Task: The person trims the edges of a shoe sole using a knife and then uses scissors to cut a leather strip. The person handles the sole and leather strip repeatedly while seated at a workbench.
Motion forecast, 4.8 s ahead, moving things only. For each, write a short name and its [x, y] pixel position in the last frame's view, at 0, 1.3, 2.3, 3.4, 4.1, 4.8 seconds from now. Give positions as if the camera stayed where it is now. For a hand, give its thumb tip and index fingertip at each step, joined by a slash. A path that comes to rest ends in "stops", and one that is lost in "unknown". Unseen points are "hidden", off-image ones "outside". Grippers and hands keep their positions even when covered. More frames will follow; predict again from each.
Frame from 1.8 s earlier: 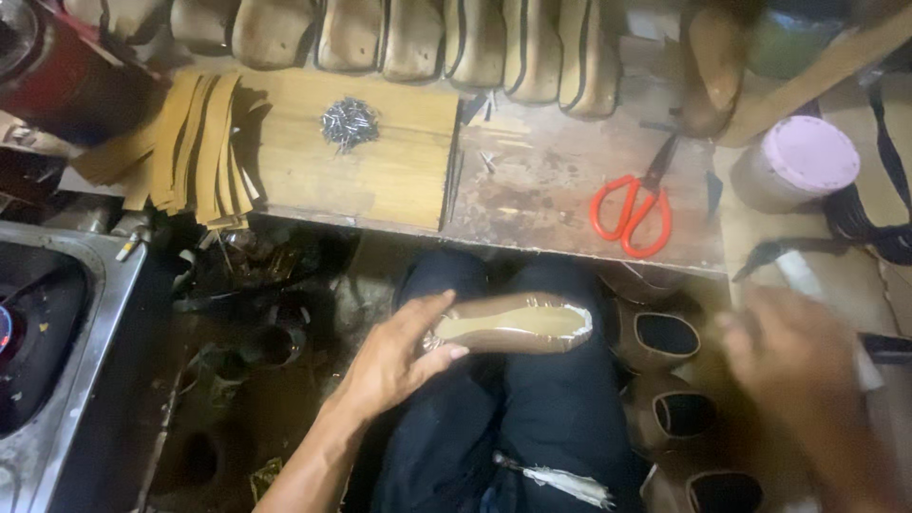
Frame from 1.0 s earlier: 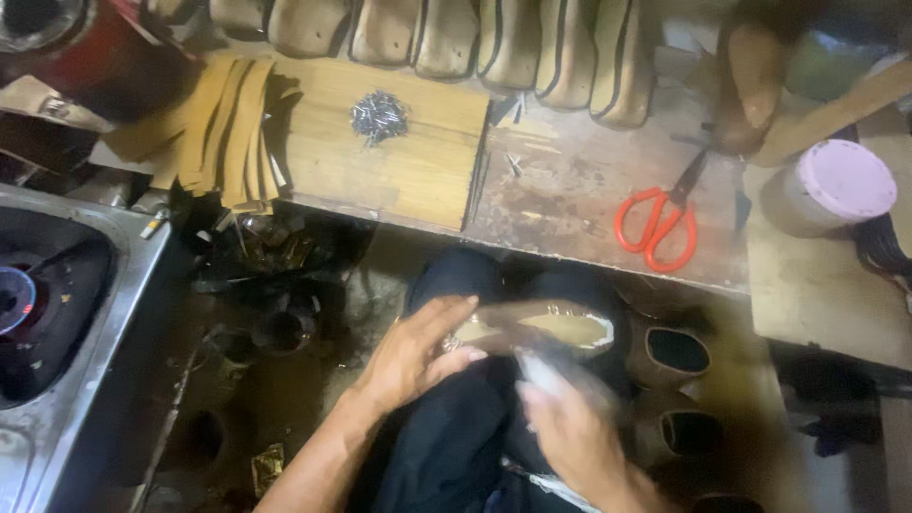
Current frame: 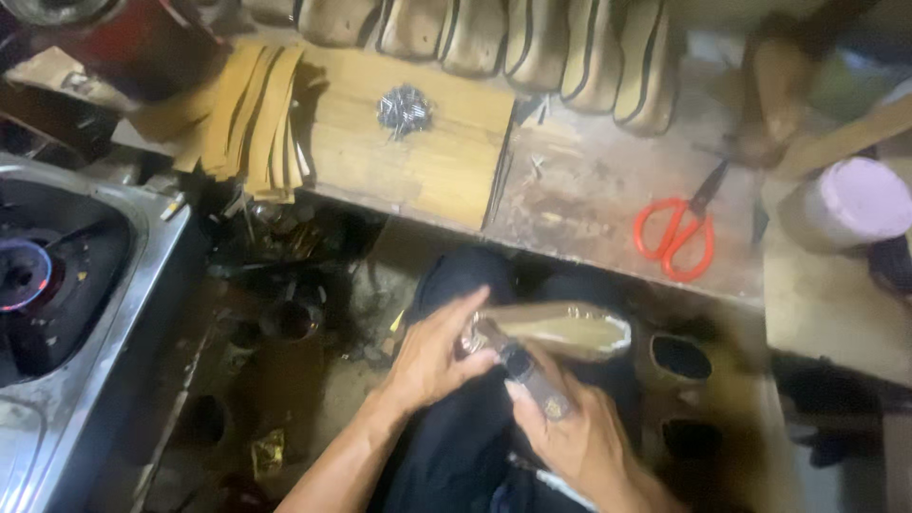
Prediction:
white-handled hammer: [530, 382] [546, 372] [580, 412] [712, 406] [639, 375] [856, 478]
left hand: [492, 357]/[478, 287] [499, 365]/[484, 311] [502, 357]/[483, 301] [531, 379]/[534, 291] [533, 336]/[545, 301] [531, 339]/[545, 303]
right hand: [518, 396]/[526, 344] [531, 406]/[533, 366] [521, 402]/[519, 363] [690, 422]/[701, 394] [623, 411]/[628, 380] [801, 467]/[802, 410]

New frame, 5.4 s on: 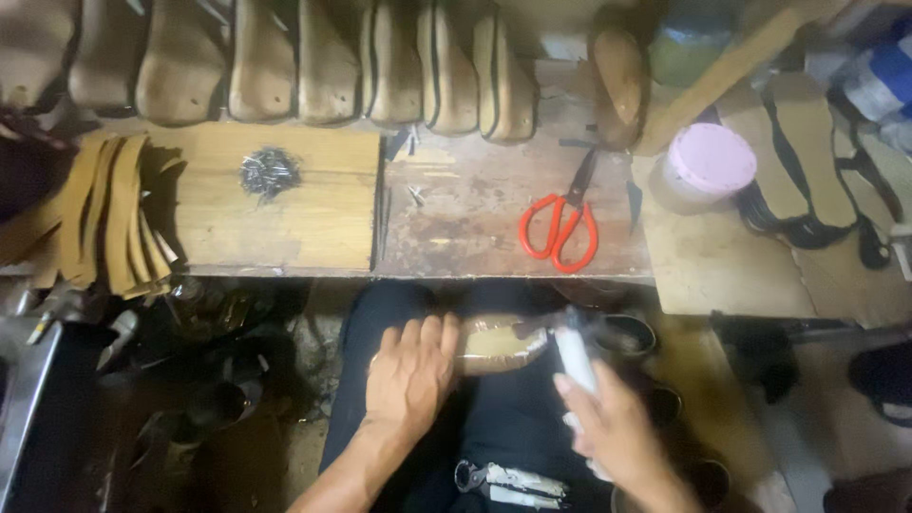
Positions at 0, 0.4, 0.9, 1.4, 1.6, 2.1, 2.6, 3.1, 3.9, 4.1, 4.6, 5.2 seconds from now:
brown shoe on a last: [470, 345] [471, 346] [474, 368] [498, 447] [498, 456] [475, 365] [468, 358] [484, 414] [482, 413] [481, 410] [479, 401] [471, 393]
white-handled hammer: [577, 368] [581, 367] [628, 391] [651, 495] [645, 505] [586, 423] [656, 401] [695, 333] [700, 286] stops
left hand: [439, 356]/[446, 317] [443, 354]/[450, 316] [471, 406]/[463, 343] [475, 494]/[496, 392] [477, 495]/[510, 420] [452, 395]/[480, 350] [447, 389]/[471, 341] [478, 487]/[494, 395] [496, 494]/[460, 402] [505, 501]/[452, 405] [510, 488]/[450, 399] [499, 481]/[440, 392]
right hand: [566, 393]/[572, 389] [568, 393]/[575, 398] [610, 409]/[613, 390] outside/[650, 468] outside/[640, 484] [568, 435]/[581, 404] [632, 419]/[642, 366] [674, 348]/[698, 315] [518, 437]/[522, 408] [523, 435]/[522, 411] [523, 423]/[522, 404] [522, 416]/[525, 402]

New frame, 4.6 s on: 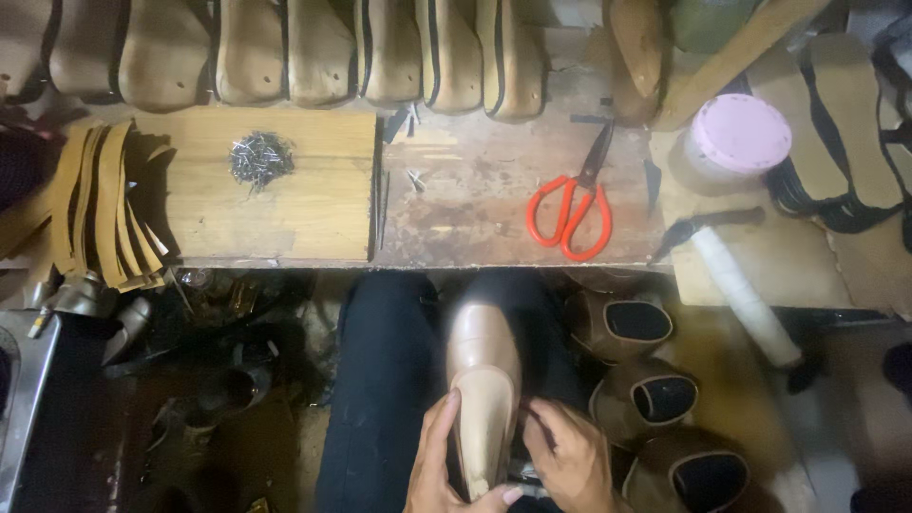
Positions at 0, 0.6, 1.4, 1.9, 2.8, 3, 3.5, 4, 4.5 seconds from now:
brown shoe on a last: [483, 396] [475, 388] [469, 383] [517, 390] [456, 365] [455, 361] [453, 360] [451, 367] [476, 352]
tan leather strip: hidden hidden hidden hidden hidden hidden hidden [386, 307] [477, 416]
tan leather strip: hidden hidden hidden hidden hidden hidden [33, 225] [341, 279] [463, 380]
left hand: [514, 489]/[451, 395] [503, 481]/[441, 388] [494, 481]/[432, 385] [460, 471]/[440, 389] [269, 298]/[265, 261] [59, 200]/[47, 201] [43, 183]/[33, 187] [254, 321]/[283, 333] [397, 397]/[403, 402]
right hand: [529, 419]/[529, 400] [528, 412]/[532, 397] [527, 410]/[531, 393] [531, 425]/[522, 379] [489, 408]/[492, 359] [492, 406]/[496, 356] [489, 406]/[491, 355] [486, 411]/[495, 362] [506, 416]/[510, 388]

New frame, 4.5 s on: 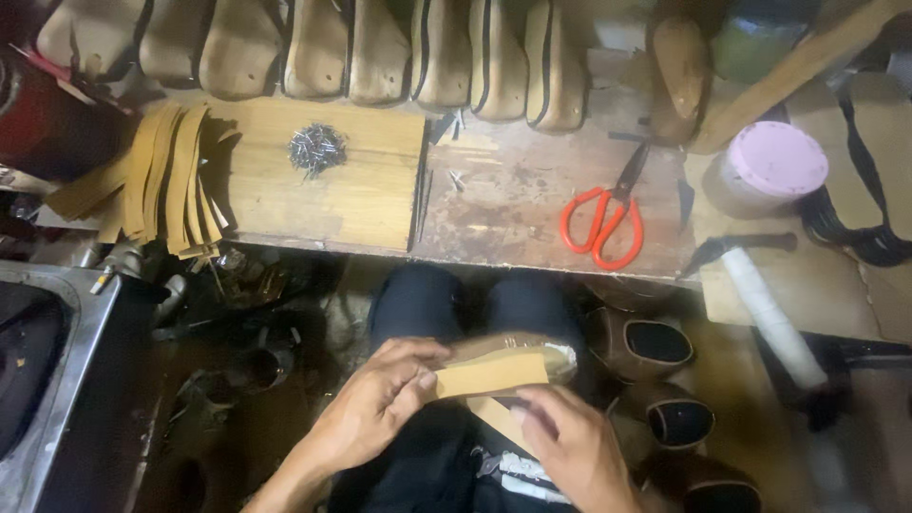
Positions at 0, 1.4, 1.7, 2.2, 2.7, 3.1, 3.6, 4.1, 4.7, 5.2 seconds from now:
brown shoe on a last: [499, 353] [475, 360] [471, 360] [482, 354] stops
white-handled hammer: [762, 304] [762, 304] [762, 304] [762, 304] [762, 304] [762, 304] [730, 311] [554, 400] [668, 450] [782, 340]
tan leather strip: [496, 416] [496, 427] [476, 462] [503, 370] [486, 359] [482, 355] stops
tan leather strip: [489, 375] [115, 138] stops
left hand: [425, 384]/[429, 391] [417, 365]/[421, 334] [412, 364]/[415, 341] [404, 351]/[418, 336] [422, 359]/[420, 333] [421, 352]/[418, 332] stops
right hand: [524, 419]/[530, 392] [528, 484]/[508, 386] [517, 494]/[525, 480] [495, 383]/[477, 387] [475, 369]/[458, 374] [635, 345]/[635, 319] [720, 309]/[739, 291] [529, 406]/[528, 384] [605, 410]/[620, 377] [759, 354]/[775, 319]

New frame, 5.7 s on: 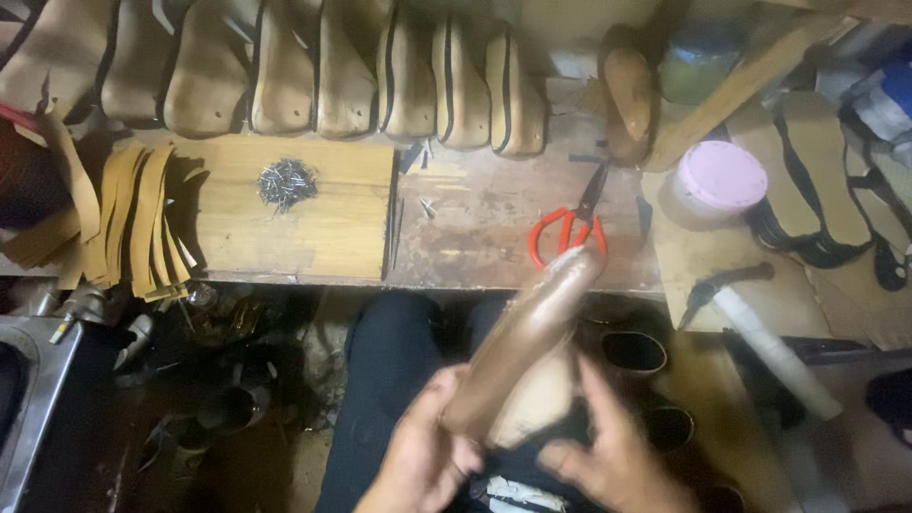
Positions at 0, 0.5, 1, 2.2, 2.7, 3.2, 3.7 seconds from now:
brown shoe on a last: [524, 349] [595, 146] [567, 90] stops
wooden shoe last with insole: [516, 91] [516, 91] [516, 91] [512, 80] [517, 231] [291, 349] outside
left hand: [448, 369]/[481, 363] [448, 355]/[448, 344] [441, 336]/[440, 329] [441, 333]/[440, 326] [457, 364]/[447, 319] [316, 414]/[307, 384] outside
right hand: [546, 442]/[569, 349] [586, 172]/[608, 145] [539, 67]/[570, 39] [498, 120]/[498, 76] [571, 294]/[565, 252] [497, 421]/[487, 399] [485, 420]/[477, 396]

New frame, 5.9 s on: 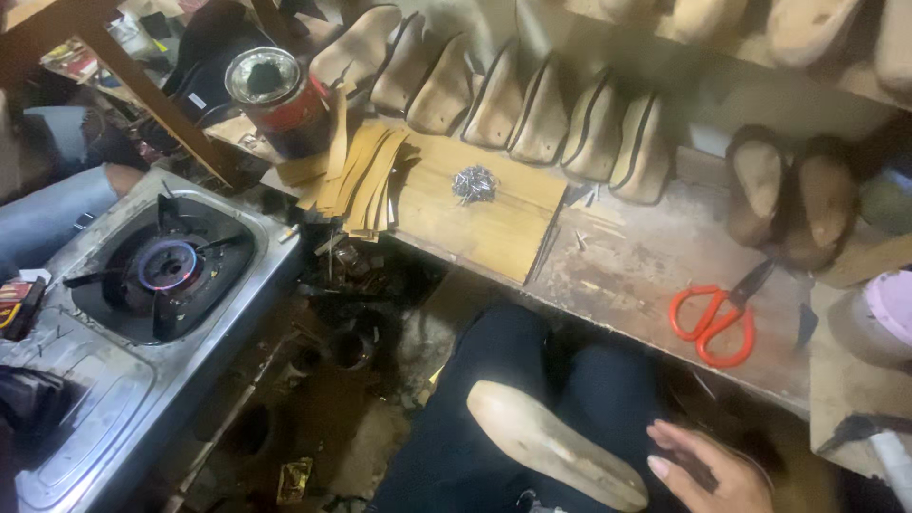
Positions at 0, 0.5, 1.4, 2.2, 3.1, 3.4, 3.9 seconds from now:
wooden shoe last with insole: [556, 445] [548, 444] [665, 415] [665, 415] [626, 383] [622, 388] [619, 429]
brown leather shoe upper: hidden [258, 204] [602, 438] [557, 429] [548, 417] [545, 418] [532, 443]
right hand: [652, 463]/[657, 429] [627, 484]/[631, 436] outside/[750, 510] [654, 474]/[665, 437] [635, 462]/[647, 432] [634, 468]/[644, 437] outside/[619, 472]

